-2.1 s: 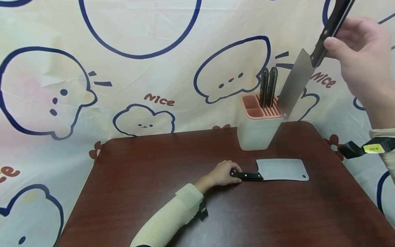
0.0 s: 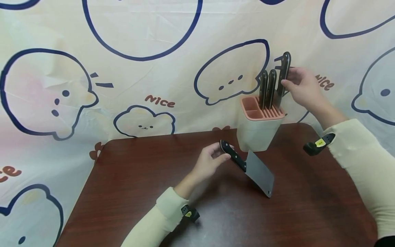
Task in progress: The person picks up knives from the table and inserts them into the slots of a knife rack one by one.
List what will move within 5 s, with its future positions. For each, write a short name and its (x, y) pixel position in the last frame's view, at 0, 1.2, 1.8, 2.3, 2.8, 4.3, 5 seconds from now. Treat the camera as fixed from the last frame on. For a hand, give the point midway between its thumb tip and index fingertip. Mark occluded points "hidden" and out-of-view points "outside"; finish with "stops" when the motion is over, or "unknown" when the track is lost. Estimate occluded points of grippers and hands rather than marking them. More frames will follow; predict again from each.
black-handled broad kitchen knife: (282, 84) (279, 91) stops
black-handled cleaver with a hole in the blade: (251, 168) (217, 155) (201, 151) (197, 144) (201, 137) (217, 130) (234, 128)
left hand: (228, 152) (202, 134) (191, 130) (192, 121) (196, 110) (212, 104) (207, 103)
right hand: (281, 74) (278, 89) (285, 90) (270, 99) (245, 106) (210, 120) (231, 116)

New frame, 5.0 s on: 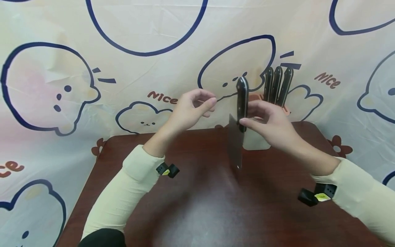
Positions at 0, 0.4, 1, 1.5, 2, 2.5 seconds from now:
black-handled cleaver with a hole in the blade: (239, 126) (260, 125) (293, 122) (323, 103) (338, 78) (333, 60)
left hand: (212, 100) (211, 102) (221, 107) (233, 106) (249, 107) (248, 108)
right hand: (236, 114) (259, 112) (297, 110) (330, 87) (351, 56) (349, 36)

